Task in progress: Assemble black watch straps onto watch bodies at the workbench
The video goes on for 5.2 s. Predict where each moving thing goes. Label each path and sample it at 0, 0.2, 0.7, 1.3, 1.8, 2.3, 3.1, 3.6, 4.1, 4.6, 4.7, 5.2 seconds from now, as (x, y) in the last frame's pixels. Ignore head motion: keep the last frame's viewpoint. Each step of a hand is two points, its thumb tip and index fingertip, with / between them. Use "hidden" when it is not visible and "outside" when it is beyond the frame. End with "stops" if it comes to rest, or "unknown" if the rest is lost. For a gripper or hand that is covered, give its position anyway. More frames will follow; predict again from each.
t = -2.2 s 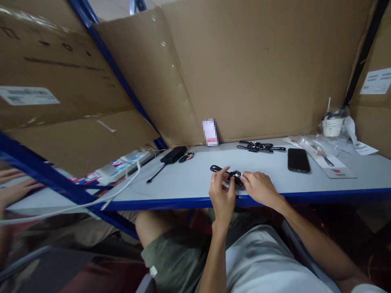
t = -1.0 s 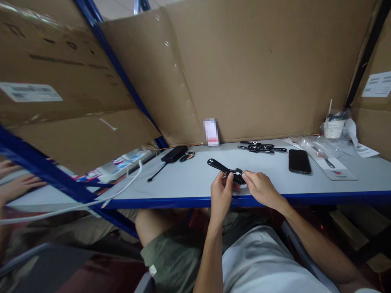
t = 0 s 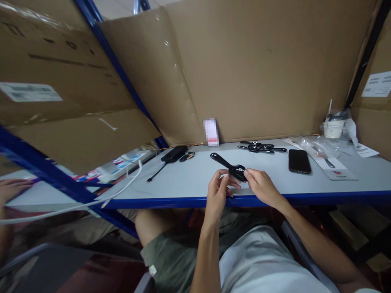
left hand: (232, 172)/(232, 175) (238, 175)/(238, 178) (236, 176)/(234, 178) (235, 177)/(232, 179) (236, 176)/(235, 176) (236, 176)/(237, 179) (233, 177)/(235, 183) (231, 175)/(230, 177) (240, 174)/(237, 185) (238, 176)/(236, 182) (238, 177)/(237, 182) (236, 180)/(238, 184)
right hand: (245, 172)/(245, 184) (245, 171)/(246, 184) (242, 174)/(244, 185) (243, 174)/(246, 185) (243, 173)/(245, 185) (243, 173)/(247, 185) (242, 174)/(245, 186) (244, 172)/(247, 184) (244, 177)/(244, 179) stops

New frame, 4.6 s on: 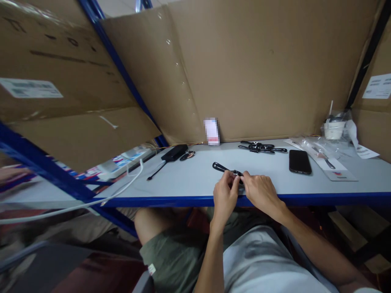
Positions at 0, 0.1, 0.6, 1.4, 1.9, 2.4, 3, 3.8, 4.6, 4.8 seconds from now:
black two-handled spokeshave (watch-like): (237, 174) (237, 175) (238, 176) (256, 179) (241, 152) stops
black two-handled spokeshave (watch-like): (267, 147) (267, 147) (267, 147) (267, 147) (267, 147) (267, 148) (269, 141) (239, 172) (243, 173) (243, 164)
right hand: (244, 179)/(245, 180) (244, 179)/(245, 180) (243, 178)/(246, 181) (263, 187)/(261, 180) (259, 170)/(258, 164) (280, 150)/(279, 147) (278, 141)/(278, 143) (246, 179)/(246, 174) (250, 179)/(249, 176) (251, 173)/(251, 173)

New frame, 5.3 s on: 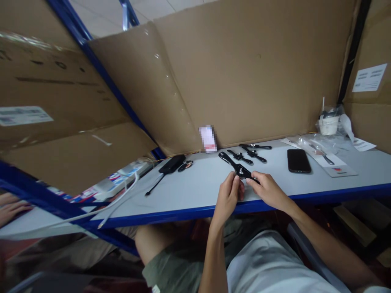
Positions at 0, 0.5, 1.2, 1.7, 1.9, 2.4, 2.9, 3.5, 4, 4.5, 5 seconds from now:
black two-handled spokeshave (watch-like): (242, 171) (243, 174) (243, 177) (241, 179) (241, 180) (243, 179) (245, 175) (243, 177) (240, 184) (244, 164) (245, 174)
left hand: (240, 174)/(240, 185) (242, 179)/(241, 184) (241, 183)/(240, 184) (236, 187)/(235, 183) (238, 185)/(234, 184) (239, 180)/(234, 191) (242, 181)/(241, 182) (243, 183)/(238, 176) (243, 188)/(229, 193) (239, 165)/(240, 176) (248, 179)/(252, 184)
right hand: (246, 179)/(251, 184) (250, 182)/(250, 180) (250, 184)/(251, 182) (248, 185)/(249, 183) (248, 185)/(249, 184) (249, 185)/(250, 183) (254, 180)/(253, 179) (250, 181)/(251, 181) (249, 175)/(249, 174) (240, 179)/(240, 179) (255, 174)/(251, 174)

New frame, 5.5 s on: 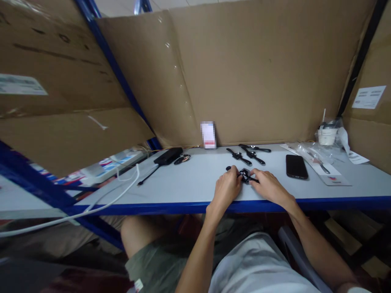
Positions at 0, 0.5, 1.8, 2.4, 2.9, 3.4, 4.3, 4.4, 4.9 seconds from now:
black two-handled spokeshave (watch-like): (244, 175) (250, 170) (252, 168) stops
left hand: (239, 176)/(239, 175) (251, 173)/(246, 172) (249, 169)/(247, 170) (254, 170)/(248, 169) (249, 169)/(250, 166) (249, 170)/(249, 168) (251, 171)/(253, 170) (251, 172)/(254, 172) (253, 168)/(250, 174)
right hand: (251, 181)/(250, 176) (258, 177)/(257, 173) (259, 174)/(259, 172) stops

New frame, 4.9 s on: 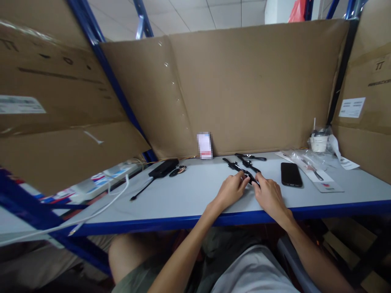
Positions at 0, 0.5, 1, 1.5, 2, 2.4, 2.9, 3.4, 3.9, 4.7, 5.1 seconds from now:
black two-handled spokeshave (watch-like): (248, 177) (245, 184) stops
left hand: (248, 178)/(246, 183) (245, 187)/(243, 186) (238, 185)/(238, 186) (243, 190)/(245, 183) (242, 191)/(246, 184) (241, 191)/(245, 186) (241, 191)/(244, 186) (241, 190)/(243, 182) (241, 190)/(244, 187) stops
right hand: (255, 182)/(254, 180) (253, 190)/(252, 190) (252, 192)/(252, 192) (254, 191)/(254, 190) stops

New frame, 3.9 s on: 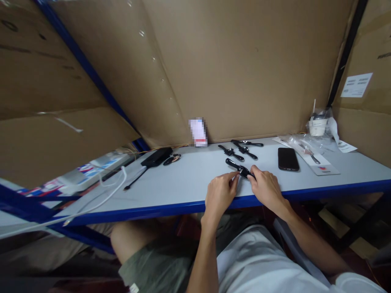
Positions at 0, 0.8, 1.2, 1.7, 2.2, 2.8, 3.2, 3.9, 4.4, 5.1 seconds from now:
black two-handled spokeshave (watch-like): (243, 171) (243, 171) (242, 171) (243, 171) (240, 172) (245, 168) (247, 164) (255, 164) (257, 162) (253, 168)
small black cap plate: hidden hidden hidden hidden (240, 179) (242, 181) (244, 180) (229, 166) (205, 161) (205, 161)
small gray metal blade: hidden hidden hidden hidden hidden hidden hidden (249, 170) (249, 170) (225, 167)
left hand: (237, 176)/(240, 173) (240, 177)/(242, 172) (239, 177)/(242, 174) (238, 175)/(239, 170) (233, 173)/(234, 180) (240, 183)/(245, 172) (241, 183)/(248, 175) (229, 167)/(233, 166) (225, 170)/(225, 162) (222, 173)/(220, 168)
right hand: (251, 176)/(251, 175) (251, 176)/(251, 175) (251, 176)/(251, 175) (251, 176)/(251, 175) (248, 178)/(248, 177) (252, 175)/(251, 173) (254, 170)/(253, 170) (262, 172)/(261, 172) (264, 170)/(263, 170) (261, 174)/(261, 174)

